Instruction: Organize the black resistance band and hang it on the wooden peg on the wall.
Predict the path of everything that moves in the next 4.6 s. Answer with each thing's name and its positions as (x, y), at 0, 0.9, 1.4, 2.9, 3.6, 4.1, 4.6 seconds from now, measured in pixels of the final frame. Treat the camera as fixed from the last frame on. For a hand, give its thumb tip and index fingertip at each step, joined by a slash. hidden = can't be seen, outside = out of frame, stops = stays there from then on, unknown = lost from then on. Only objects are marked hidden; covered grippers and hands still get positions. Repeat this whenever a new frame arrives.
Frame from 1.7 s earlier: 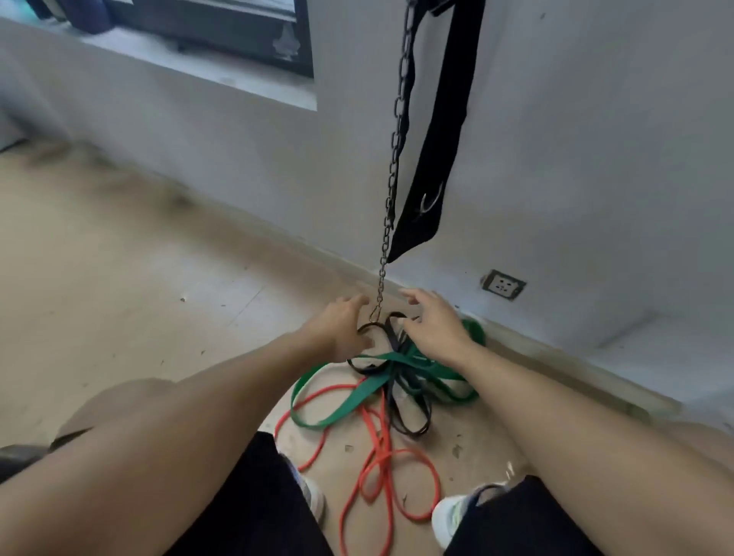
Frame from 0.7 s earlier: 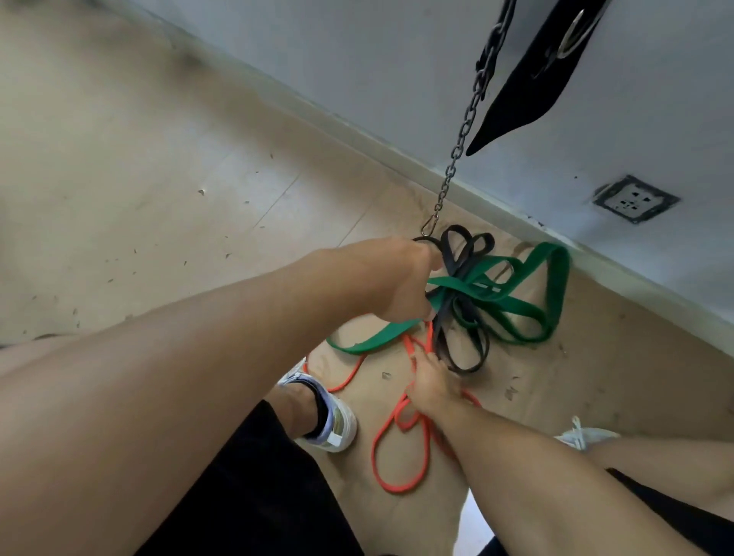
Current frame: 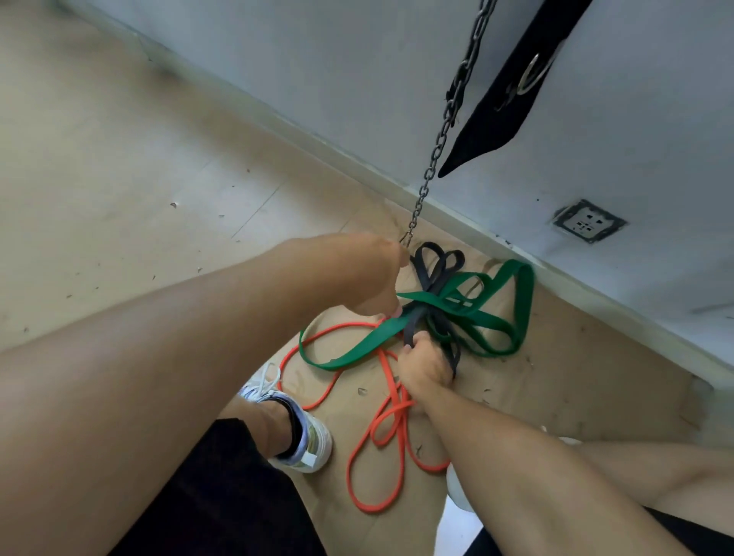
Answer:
black resistance band: (427, 312) (556, 209) (664, 200) outside (703, 174) (685, 212) (691, 189)
left hand: (402, 304)/(400, 263) (515, 131)/(510, 174) (557, 196)/(522, 238) (550, 213)/(545, 83) (502, 240)/(466, 210) (476, 246)/(446, 238) (562, 232)/(500, 214)
right hand: (407, 346)/(414, 342) (531, 128)/(523, 119) (448, 284)/(443, 175) (629, 73)/(611, 31) (578, 187)/(552, 208) (545, 211)/(554, 196) (538, 178)/(540, 181)

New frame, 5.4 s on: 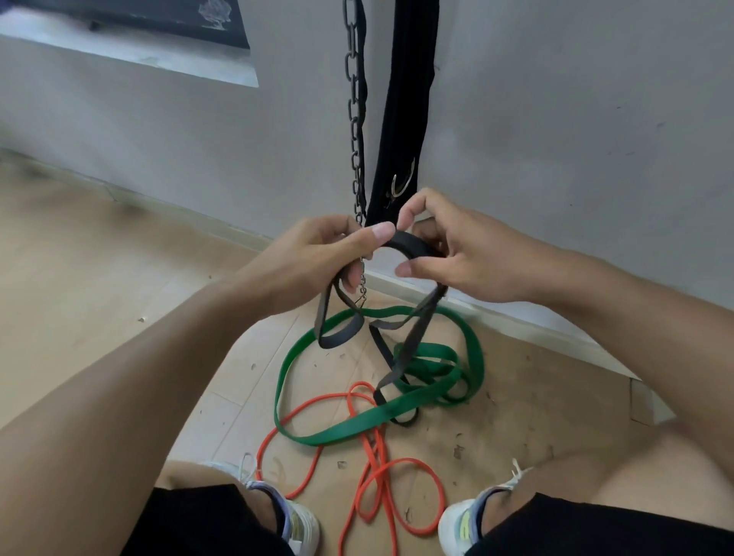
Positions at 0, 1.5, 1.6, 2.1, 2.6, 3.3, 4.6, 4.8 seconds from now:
black resistance band: (407, 245) (385, 214) (383, 213) (381, 235) (367, 282) (370, 273) (363, 251) (377, 272)
left hand: (393, 228)/(374, 262) (397, 230)/(388, 222) (398, 228)/(390, 219) (378, 205)/(361, 230) (338, 188)/(359, 205) (327, 174)/(356, 192) (252, 191)/(260, 199) (299, 189)/(289, 186)
right hand: (394, 265)/(397, 232) (395, 228)/(406, 190) (393, 239)/(402, 199) (369, 273)/(362, 248) (348, 304)/(360, 304) (345, 302)/(366, 303) (365, 275)/(362, 255) (368, 291)/(364, 253)

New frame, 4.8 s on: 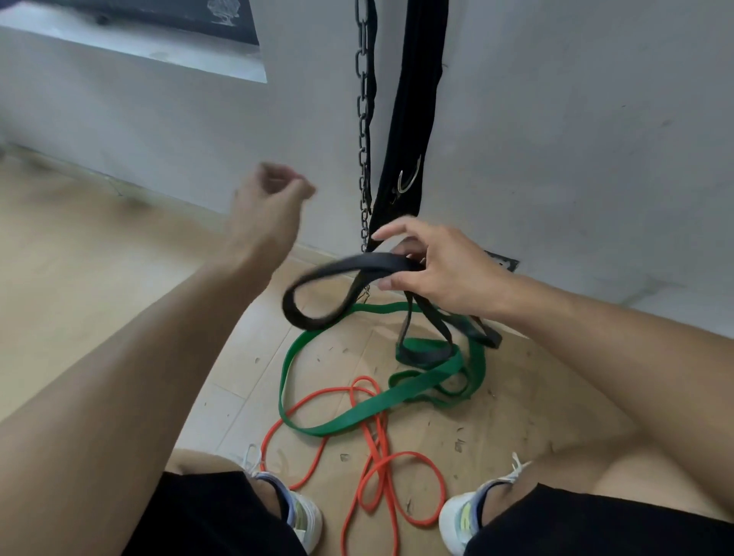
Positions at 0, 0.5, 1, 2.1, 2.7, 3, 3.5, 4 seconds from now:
black resistance band: (384, 266) (385, 298) (379, 277) (377, 249) (340, 231) (322, 226) (321, 235) (337, 257)
left hand: (309, 183)/(300, 180) (402, 272)/(396, 250) (366, 256)/(375, 256) (389, 259)/(371, 252) (321, 206)/(305, 211) (287, 203)/(275, 211) (272, 215)/(260, 223) (319, 228)/(304, 237)
right hand: (376, 284)/(371, 247) (377, 332)/(381, 285) (390, 306)/(378, 283) (402, 294)/(393, 276) (445, 297)/(441, 294) (450, 269)/(453, 257) (485, 264)/(465, 278) (467, 320)/(471, 319)

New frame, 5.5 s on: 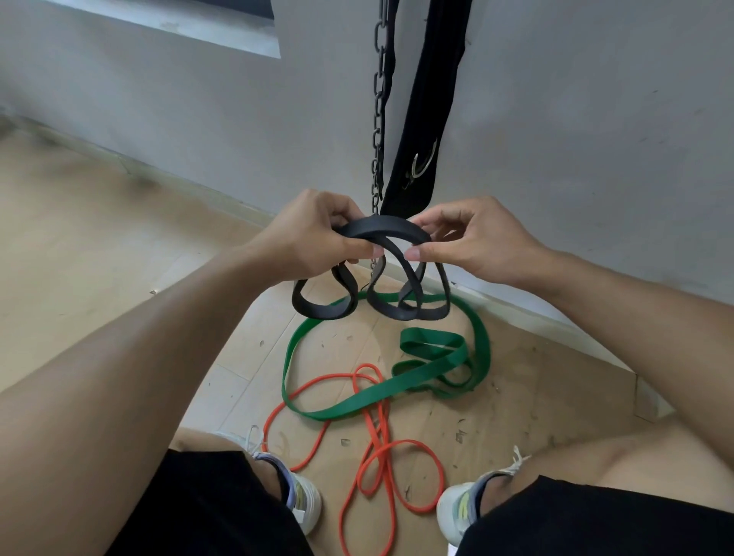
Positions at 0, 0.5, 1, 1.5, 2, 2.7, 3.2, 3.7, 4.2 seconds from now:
black resistance band: (381, 232) (385, 237) (384, 241) (377, 245) (401, 227) (512, 208) outside hidden hidden
left hand: (381, 252)/(370, 241) (390, 257)/(381, 245) (387, 257)/(382, 244) (388, 272)/(388, 244) (397, 264)/(394, 248) (538, 114)/(534, 96) unknown
right hand: (406, 254)/(402, 231) (401, 256)/(395, 230) (396, 259)/(388, 235) (381, 268)/(380, 250) (416, 238)/(409, 221) (534, 164)/(570, 143) outside unknown

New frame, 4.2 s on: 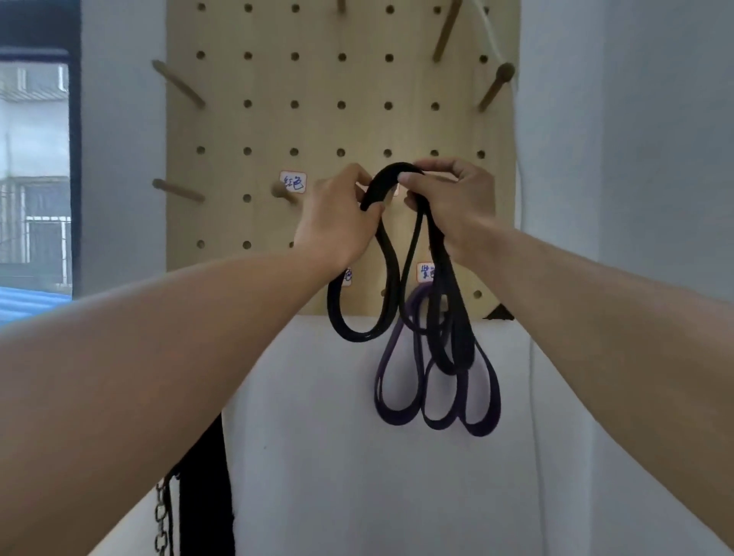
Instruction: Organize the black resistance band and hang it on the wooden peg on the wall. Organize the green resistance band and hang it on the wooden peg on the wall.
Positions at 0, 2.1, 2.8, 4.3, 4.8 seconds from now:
black resistance band: (419, 252) (393, 260) (386, 261) hidden hidden
left hand: (381, 196)/(373, 185) (377, 213)/(370, 221) (371, 218)/(367, 218) outside outside
right hand: (402, 182)/(415, 171) (401, 188)/(399, 185) (396, 205)/(394, 196) outside outside

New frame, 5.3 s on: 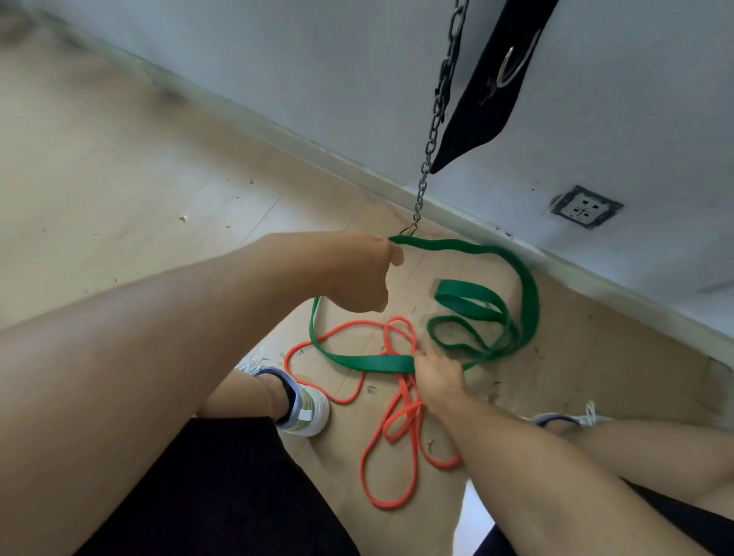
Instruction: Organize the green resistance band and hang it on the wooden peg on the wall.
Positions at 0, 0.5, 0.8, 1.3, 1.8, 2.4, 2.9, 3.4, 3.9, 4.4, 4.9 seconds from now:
green resistance band: (407, 363) (445, 365) (401, 299) (468, 242) (487, 179) (463, 161) (486, 237) (489, 195) (540, 151) (528, 155) (500, 150)
left hand: (384, 295)/(400, 251) (383, 281)/(388, 242) (369, 268)/(373, 213) (424, 264)/(418, 237) (431, 140)/(430, 113) (288, 61)/(269, 27) (471, 237)/(473, 140) (523, 157)/(481, 139) (496, 120)/(446, 107) (431, 143)/(422, 100) (487, 223)/(465, 173)
right hand: (427, 370)/(419, 351) (409, 385)/(408, 373) (388, 317)/(399, 297) (441, 208)/(442, 262) (432, 224)/(450, 180) (455, 214)/(462, 178) (448, 208)/(475, 130) (454, 258)/(451, 193) (486, 213)/(514, 207) (514, 236)/(521, 231) (487, 205)/(501, 136)

